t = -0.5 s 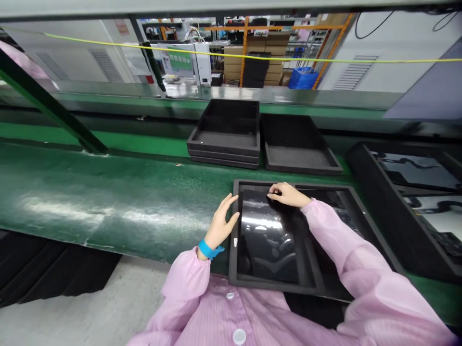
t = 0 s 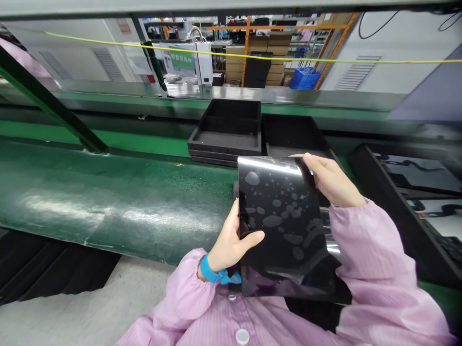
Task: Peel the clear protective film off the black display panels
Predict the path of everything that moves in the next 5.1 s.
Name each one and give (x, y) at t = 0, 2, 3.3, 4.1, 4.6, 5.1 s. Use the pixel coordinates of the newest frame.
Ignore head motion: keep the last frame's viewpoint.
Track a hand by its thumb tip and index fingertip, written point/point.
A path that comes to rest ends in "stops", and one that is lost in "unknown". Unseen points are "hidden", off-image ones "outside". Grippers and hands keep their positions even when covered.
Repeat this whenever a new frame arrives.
black display panel: (283, 227) (290, 233) (321, 254) (300, 244) (296, 207) (281, 235)
black two-slot foam tray: (328, 245) (328, 245) (328, 245) (328, 245) (328, 245) (307, 238)
clear protective film: (283, 221) (253, 164) (307, 175) (283, 165) (274, 182) (273, 236)
left hand: (268, 230)/(257, 197) (224, 193)/(221, 179) (275, 281)/(259, 181) (252, 213)/(251, 170) (258, 193)/(244, 168) (262, 226)/(247, 205)
right hand: (300, 154)/(289, 164) (299, 154)/(304, 179) (355, 178)/(350, 198) (314, 164)/(314, 179) (339, 197)/(324, 190) (375, 241)/(379, 237)

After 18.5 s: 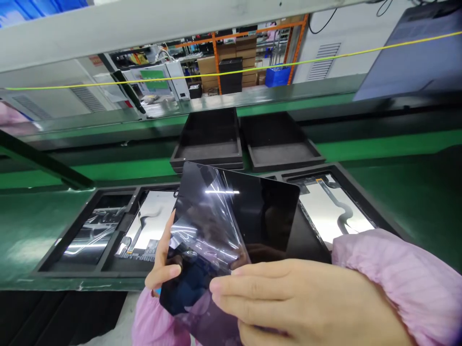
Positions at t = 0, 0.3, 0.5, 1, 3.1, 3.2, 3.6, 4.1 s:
black display panel: (227, 250) (224, 242) (233, 229) (242, 224) (79, 234) (82, 232) (75, 236) (75, 236)
black display panel: (332, 207) (332, 207) hidden hidden (315, 209) (317, 211) (331, 220) (278, 221)
clear protective film: (211, 235) (216, 231) (216, 189) (209, 168) hidden hidden hidden hidden
right hand: outside/(242, 320) (245, 249)/(258, 241) (238, 183)/(263, 192) (250, 153)/(267, 172) (288, 192)/(287, 191) unknown

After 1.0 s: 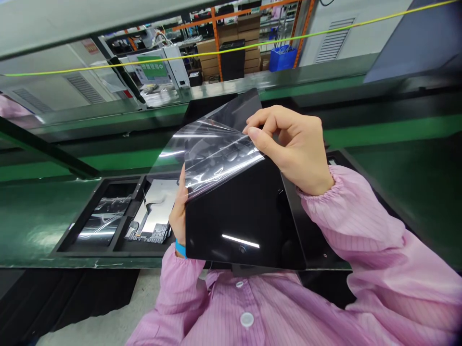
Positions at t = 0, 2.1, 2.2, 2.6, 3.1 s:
black display panel: hidden (317, 195) (319, 196) (332, 204) (278, 202)
right hand: (251, 130)/(268, 149) (291, 179)/(290, 178) unknown

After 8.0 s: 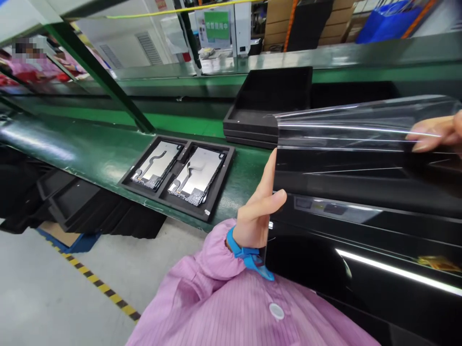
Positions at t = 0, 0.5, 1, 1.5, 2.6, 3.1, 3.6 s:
black display panel: (368, 231) (353, 219) (324, 178) (316, 215) hidden hidden hidden
black display panel: hidden hidden (423, 244) (437, 230) (372, 214) (412, 241) (343, 228)
clear protective film: hidden (336, 152) (319, 158) (316, 215) hidden hidden hidden
clear protective film: hidden hidden hidden hidden (379, 204) (355, 204) (333, 203)
left hand: (290, 187)/(281, 147) (267, 165)/(286, 148) (290, 169)/(269, 140) (297, 209)/(281, 184) (333, 225)/(313, 171) (336, 260)/(311, 163) (291, 198)/(291, 155)

